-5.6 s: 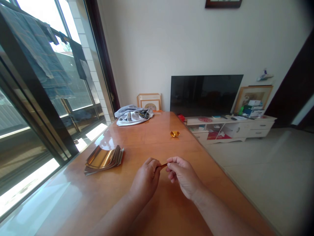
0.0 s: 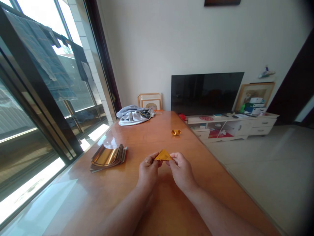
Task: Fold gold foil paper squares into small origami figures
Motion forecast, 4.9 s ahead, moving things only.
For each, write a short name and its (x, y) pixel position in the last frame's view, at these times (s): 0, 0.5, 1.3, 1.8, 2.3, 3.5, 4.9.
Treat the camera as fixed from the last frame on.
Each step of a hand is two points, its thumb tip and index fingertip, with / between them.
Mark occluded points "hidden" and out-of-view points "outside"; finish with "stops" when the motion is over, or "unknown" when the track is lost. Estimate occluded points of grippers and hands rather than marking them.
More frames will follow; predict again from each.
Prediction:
folded gold foil paper: (163, 156) (164, 156) (165, 156) (165, 157) (164, 157) (167, 162) (166, 159)
left hand: (160, 160)/(160, 153) (162, 160)/(162, 154) (163, 161)/(163, 158) (162, 163)/(163, 158) (161, 161)/(162, 157) (160, 155)/(163, 159) (153, 151)/(162, 156)
right hand: (169, 158)/(168, 156) (169, 158)/(168, 158) (172, 157)/(171, 155) (172, 157)/(170, 154) (172, 157)/(169, 156) (175, 151)/(173, 159) (174, 153)/(172, 153)

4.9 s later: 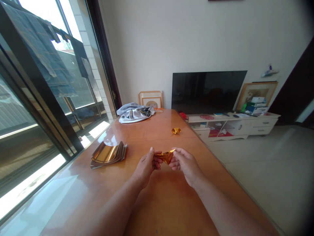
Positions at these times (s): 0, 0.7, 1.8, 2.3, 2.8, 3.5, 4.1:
left hand: (153, 148)/(162, 153) (160, 153)/(163, 154) (161, 158)/(161, 155) (162, 160)/(161, 155) stops
right hand: (174, 151)/(172, 151) (174, 152)/(171, 150) (171, 156)/(171, 154) (170, 158)/(168, 155) (170, 158)/(166, 154) (170, 158)/(169, 157) (171, 158)/(170, 158)

